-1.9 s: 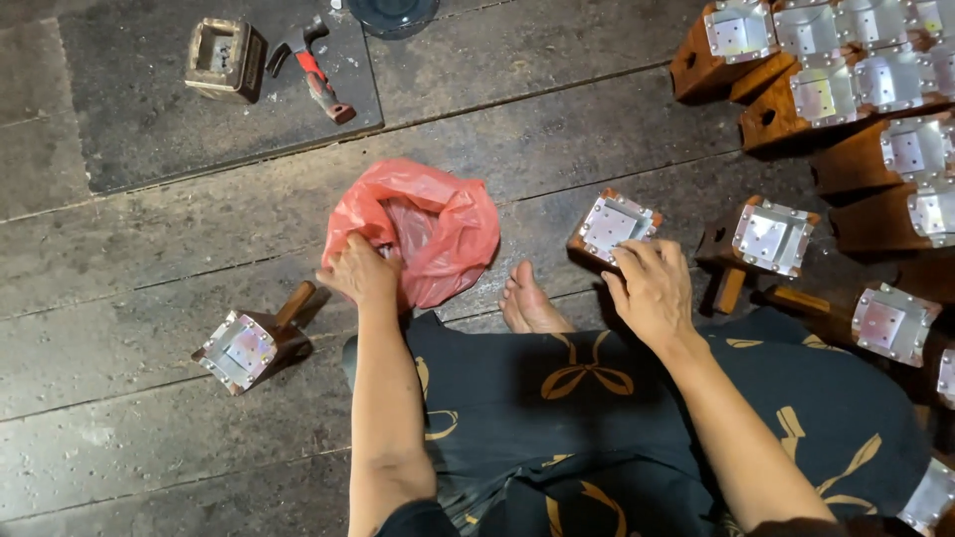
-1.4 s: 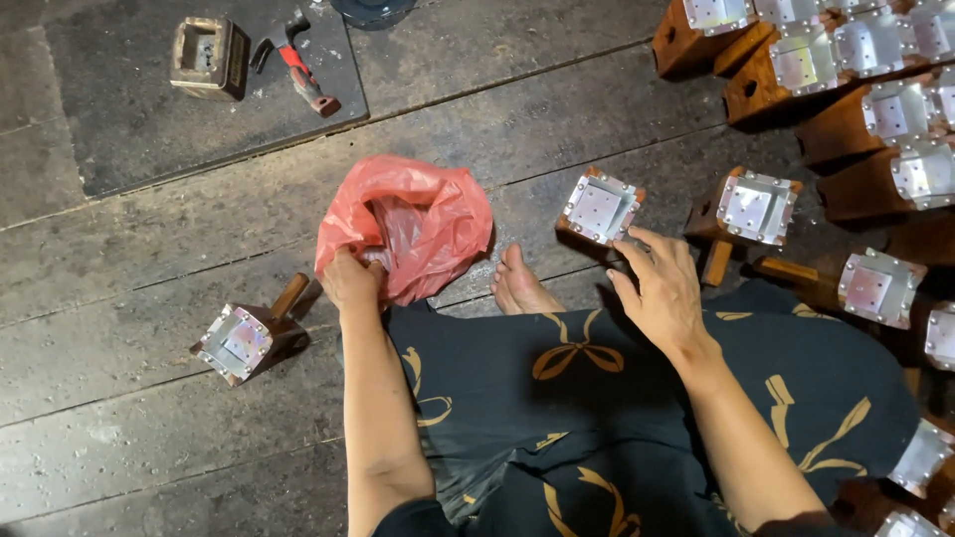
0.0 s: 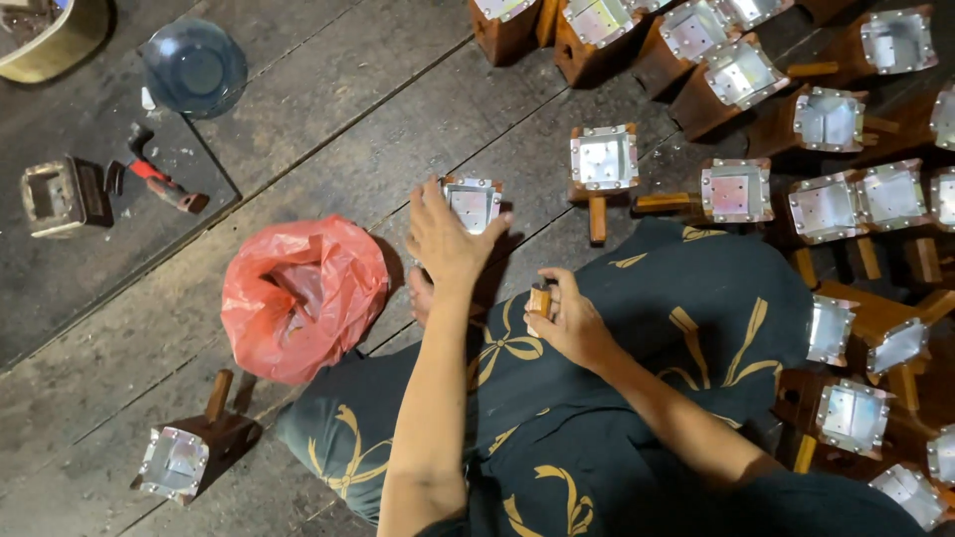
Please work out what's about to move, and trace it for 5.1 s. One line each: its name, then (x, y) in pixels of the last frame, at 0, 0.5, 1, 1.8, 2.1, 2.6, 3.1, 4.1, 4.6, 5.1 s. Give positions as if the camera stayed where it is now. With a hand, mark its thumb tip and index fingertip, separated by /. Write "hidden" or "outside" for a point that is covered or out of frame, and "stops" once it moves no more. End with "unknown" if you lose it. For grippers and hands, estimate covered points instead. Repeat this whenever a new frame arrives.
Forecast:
wooden mold with square metal top: (472, 210) (422, 249) (451, 260) (437, 244) (441, 257) (445, 249) (435, 249) (447, 246) stops
short wooden handle: (539, 301) (541, 304) (525, 287) (541, 279) (534, 277) (487, 273) (476, 268) (481, 269) (484, 271) (489, 274)
small perforated metal plate: (470, 207) hidden hidden (435, 243) (440, 257) hidden hidden hidden hidden hidden
left hand: (512, 221)/(431, 176) (434, 270)/(383, 236) (465, 288)/(422, 231) (444, 263)/(430, 244) (424, 263)/(404, 268) (439, 226)/(419, 206) (411, 224)/(404, 199) (450, 227)/(420, 196) stops
right hand: (532, 319)/(542, 276) (532, 299)/(540, 277) (513, 294)/(515, 271) (543, 271)/(533, 264) (519, 291)/(523, 258) (482, 284)/(480, 255) (474, 281)/(472, 256) (469, 270)/(478, 241) (472, 256)/(477, 268) (483, 254)/(478, 278)

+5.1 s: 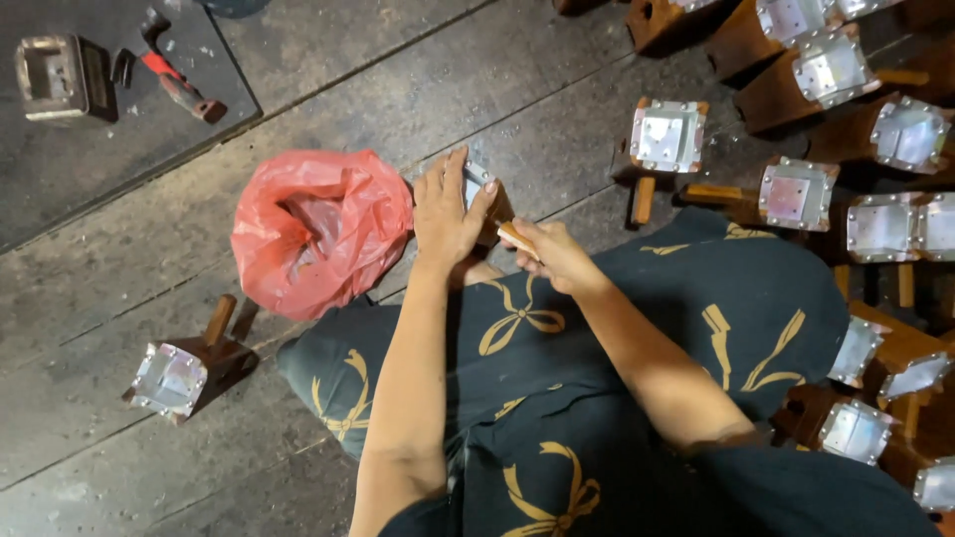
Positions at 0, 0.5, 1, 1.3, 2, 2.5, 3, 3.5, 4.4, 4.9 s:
left hand: (495, 187)/(465, 149) (497, 191)/(467, 152) (499, 191)/(468, 151) (502, 194)/(470, 155) (508, 197)/(476, 155) (502, 204)/(475, 160) (505, 204)/(480, 159) stops
right hand: (516, 218)/(505, 242) (520, 216)/(499, 241) (520, 225)/(512, 236) (500, 251)/(518, 231) (499, 238)/(513, 252) (504, 257)/(523, 238) (511, 238)/(519, 257) (503, 262)/(521, 240) (503, 251)/(515, 246) (512, 239)/(514, 259)

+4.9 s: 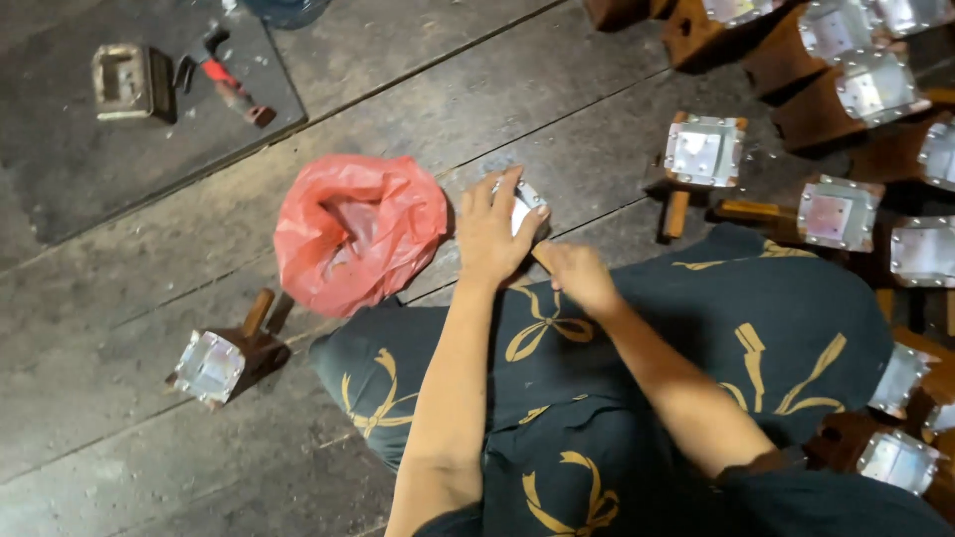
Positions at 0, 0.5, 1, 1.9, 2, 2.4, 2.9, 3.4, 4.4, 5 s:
left hand: (547, 209)/(519, 168) (544, 211)/(517, 170) (546, 213)/(520, 170) (547, 215)/(521, 173) (549, 216)/(522, 174) (546, 214)/(519, 173) (550, 218)/(524, 177) (526, 203)/(516, 175) stops
right hand: (544, 246)/(545, 267) (535, 265)/(555, 254) (533, 253)/(549, 261) (548, 241)/(532, 270) (548, 244)/(536, 270) (549, 233)/(536, 263) (535, 257)/(547, 268) (543, 246)/(542, 261) (539, 267)/(555, 247) (539, 257)/(555, 263)

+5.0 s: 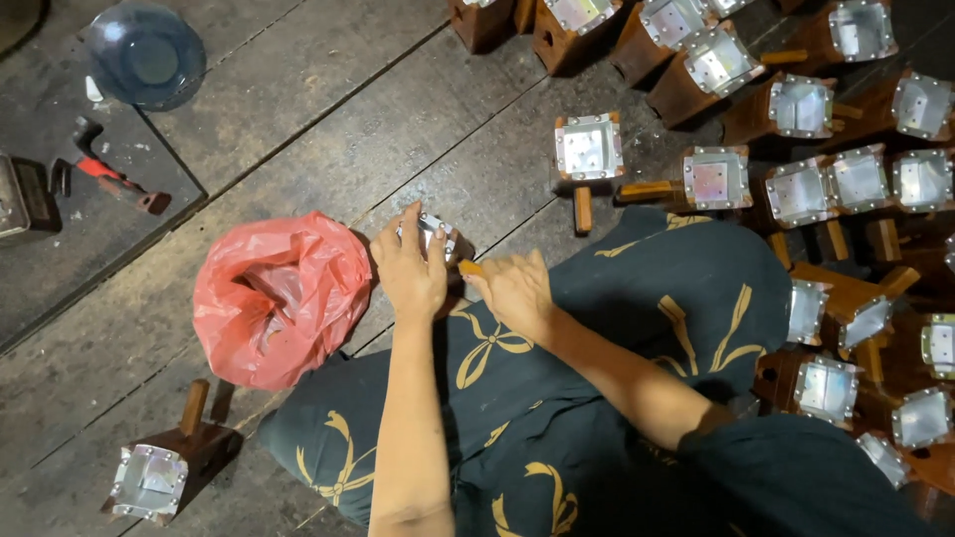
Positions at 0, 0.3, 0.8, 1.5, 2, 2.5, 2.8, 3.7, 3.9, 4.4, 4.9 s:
right hand: (468, 279)/(487, 279) (477, 260)/(475, 286) (477, 261)/(466, 289) (467, 285)/(478, 258) (476, 266)/(479, 273) (466, 285)/(479, 256) (469, 263)/(469, 283) (470, 285)/(481, 263) (482, 255)/(468, 280) (469, 281)/(479, 262) (468, 287)/(477, 262)

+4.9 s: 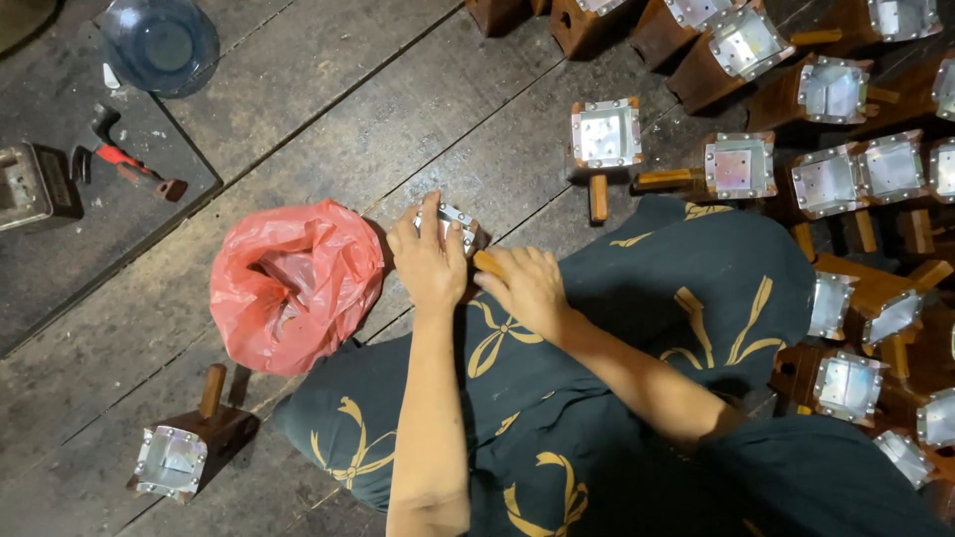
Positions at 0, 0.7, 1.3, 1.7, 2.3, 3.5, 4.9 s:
wooden mold with square metal top: (457, 233) (455, 232) (456, 233) (458, 235) (461, 238) (453, 255) (533, 391)
left hand: (455, 224)/(434, 195) (447, 223)/(430, 195) (452, 225)/(433, 196) (450, 227)/(433, 199) (460, 231)/(440, 201) (395, 237)/(392, 199) (463, 319)/(549, 346)
right hand: (481, 279)/(489, 253) (487, 246)/(477, 271) (493, 247)/(493, 272) (480, 255)/(486, 276) (488, 253)/(481, 271) (490, 262)/(494, 282) outside

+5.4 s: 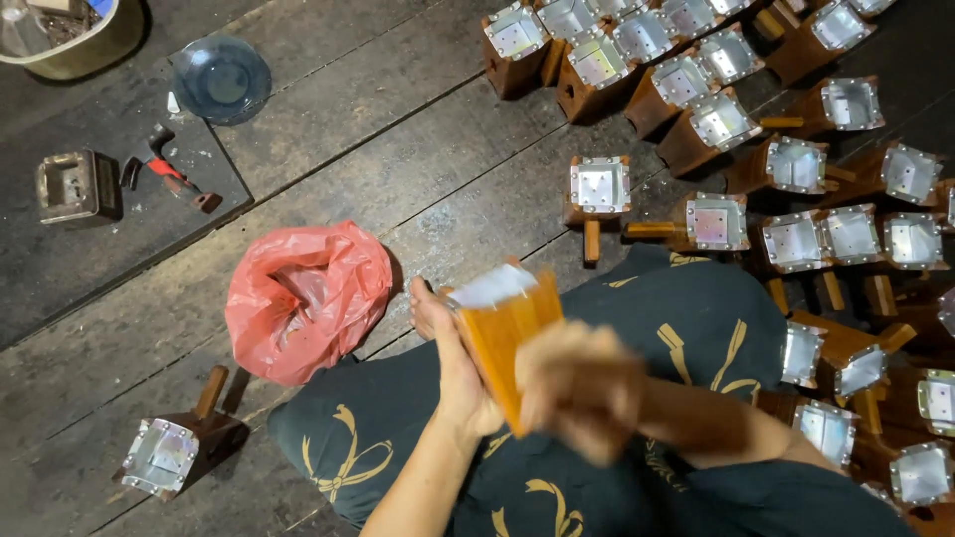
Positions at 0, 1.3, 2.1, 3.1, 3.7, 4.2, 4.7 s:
wooden mold with square metal top: (504, 331) (515, 315) (448, 299) (509, 229) stops
short wooden handle: hidden (515, 291) (553, 333) (534, 262) (536, 266) (540, 269) (532, 267)
small perforated metal plate: hidden hidden (448, 212) (456, 218) (491, 228) (510, 225) (503, 230)
left hand: (420, 300)/(502, 263) (451, 254)/(546, 269) (382, 329)/(417, 253) (459, 241)/(458, 219) (471, 225)/(466, 214) (497, 229)/(484, 208) (491, 231)/(487, 228)
right hand: (543, 406)/(533, 424) (486, 310)/(462, 269) (670, 273)/(557, 282) (512, 267)/(517, 248) (531, 275)/(540, 252) (529, 272)/(535, 253) (523, 273)/(526, 264)

